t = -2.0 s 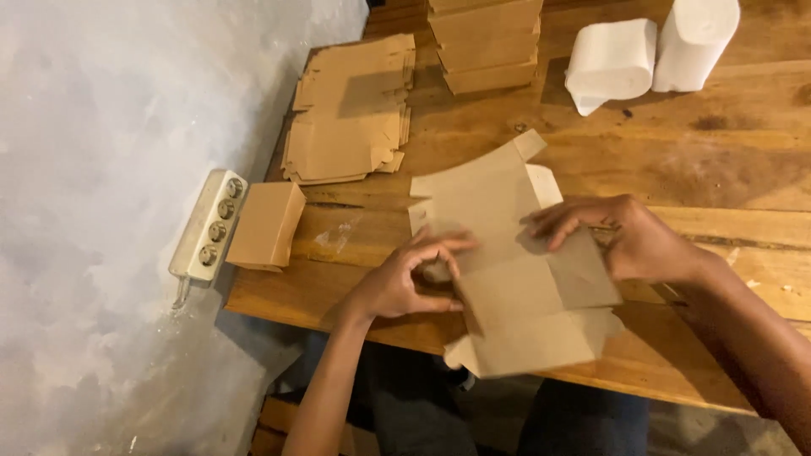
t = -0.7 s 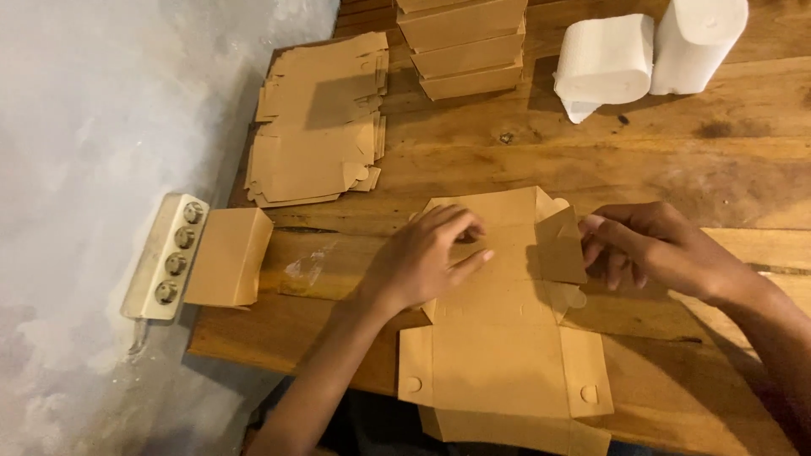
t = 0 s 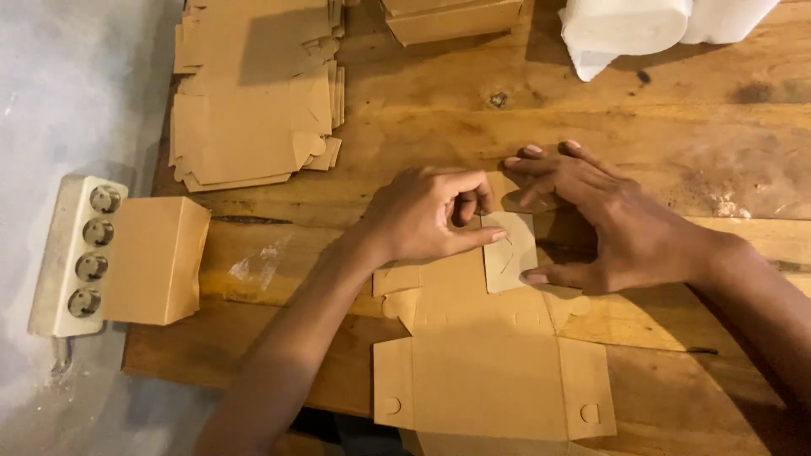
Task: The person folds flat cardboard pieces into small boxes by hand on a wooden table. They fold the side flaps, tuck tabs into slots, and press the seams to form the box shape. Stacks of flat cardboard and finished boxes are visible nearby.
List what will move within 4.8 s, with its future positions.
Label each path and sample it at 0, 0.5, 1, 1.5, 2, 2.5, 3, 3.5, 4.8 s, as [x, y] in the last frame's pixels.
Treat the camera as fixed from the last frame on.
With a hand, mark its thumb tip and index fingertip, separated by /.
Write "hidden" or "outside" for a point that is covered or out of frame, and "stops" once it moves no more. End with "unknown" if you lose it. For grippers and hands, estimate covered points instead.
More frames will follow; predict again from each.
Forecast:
left hand: [499, 239]/[481, 217] [499, 228]/[479, 219] [496, 223]/[482, 215] [498, 223]/[480, 216] [498, 221]/[483, 216] [497, 222]/[482, 217] [498, 222]/[482, 215] [477, 222]/[473, 218] [376, 280]/[367, 229]
right hand: [532, 287]/[518, 210] [520, 263]/[522, 187] [522, 234]/[526, 184] [528, 289]/[515, 181] [519, 248]/[522, 179] [526, 224]/[522, 179] [519, 267]/[519, 174] [523, 271]/[516, 177] [523, 252]/[511, 175]

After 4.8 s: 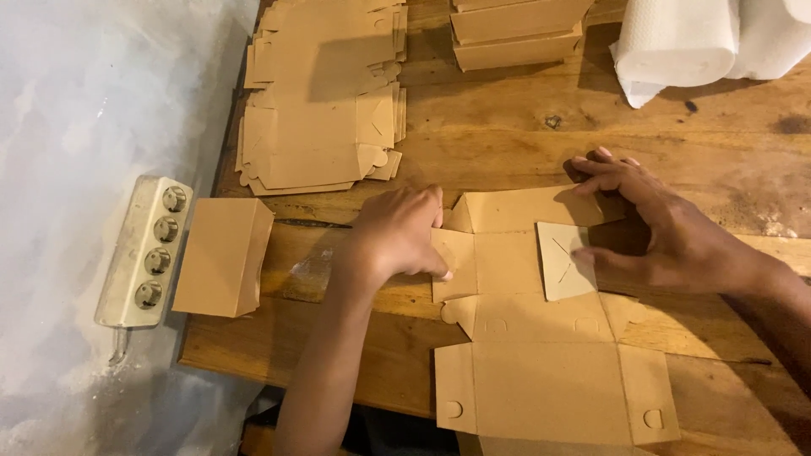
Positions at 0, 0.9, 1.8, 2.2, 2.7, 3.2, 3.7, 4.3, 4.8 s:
left hand: [438, 283]/[431, 234] [482, 253]/[486, 230] [479, 254]/[476, 222] [483, 275]/[480, 223] [483, 289]/[482, 221] [477, 268]/[475, 223] [476, 242]/[476, 221] [484, 290]/[483, 227] [480, 265]/[478, 222]
right hand: [585, 260]/[574, 189] [585, 290]/[571, 185] [568, 263]/[509, 249] [569, 263]/[511, 252] [566, 254]/[511, 246] [543, 240]/[510, 243] [548, 245]/[514, 243] [547, 249]/[512, 244] [548, 253]/[513, 244]

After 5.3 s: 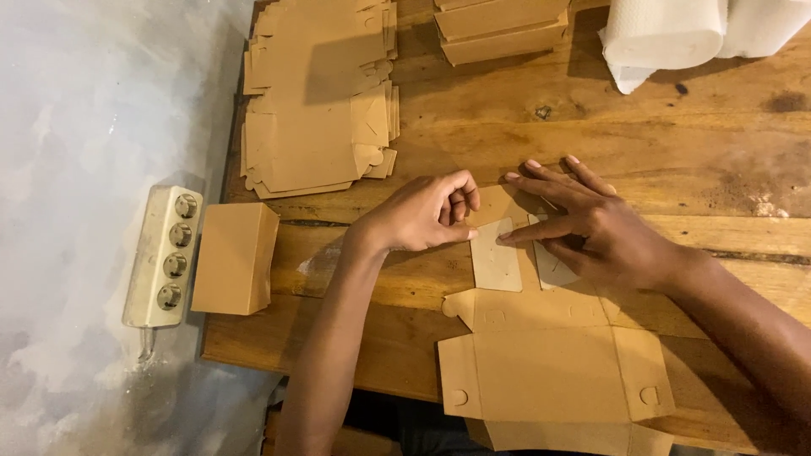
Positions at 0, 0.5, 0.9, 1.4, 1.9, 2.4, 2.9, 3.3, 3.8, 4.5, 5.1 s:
die-cut cardboard box blank: [541, 317] [542, 317] [542, 317] [543, 319] [542, 317] [559, 339] [622, 374] [672, 277] [610, 242] [504, 294] [520, 242]
left hand: [473, 238]/[470, 214] [478, 282]/[475, 216] [476, 272]/[476, 214] [475, 241]/[472, 217] [480, 272]/[476, 218] [489, 265]/[485, 238] [533, 272]/[518, 253] [450, 182]/[530, 176] [486, 220]/[486, 183] [502, 203]/[513, 156] [569, 283]/[574, 185]
right hand: [539, 244]/[504, 238] [536, 244]/[502, 237] [538, 243]/[502, 238] [540, 244]/[504, 237] [536, 245]/[501, 231] [525, 272]/[522, 235] [537, 332]/[552, 291] [723, 201]/[704, 190] [634, 161]/[638, 157] [592, 221]/[614, 216] [618, 228]/[647, 252]

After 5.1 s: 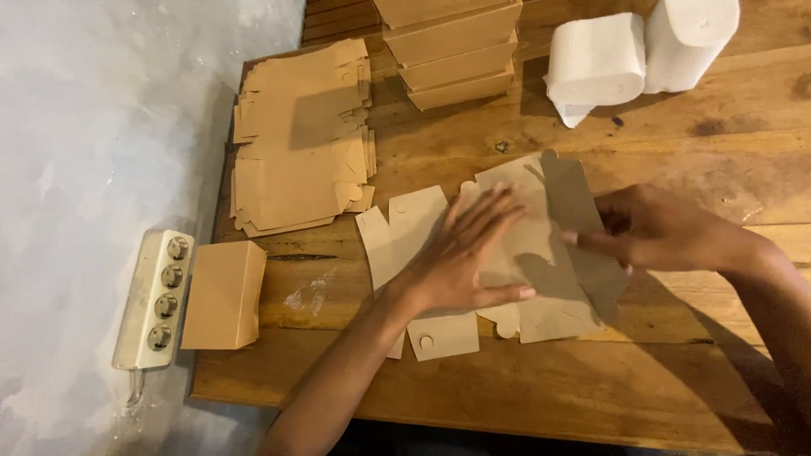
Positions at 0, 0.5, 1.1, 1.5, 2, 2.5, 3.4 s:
die-cut cardboard box blank: [488, 260] [479, 266] stops
left hand: [532, 293]/[529, 206] [537, 302]/[522, 187] [536, 315]/[538, 212] stops
right hand: [573, 242]/[602, 262] [550, 256]/[541, 249] [553, 231]/[541, 181] [556, 286]/[530, 186] [550, 311]/[535, 175] [555, 220]/[548, 161] [551, 299]/[540, 170]

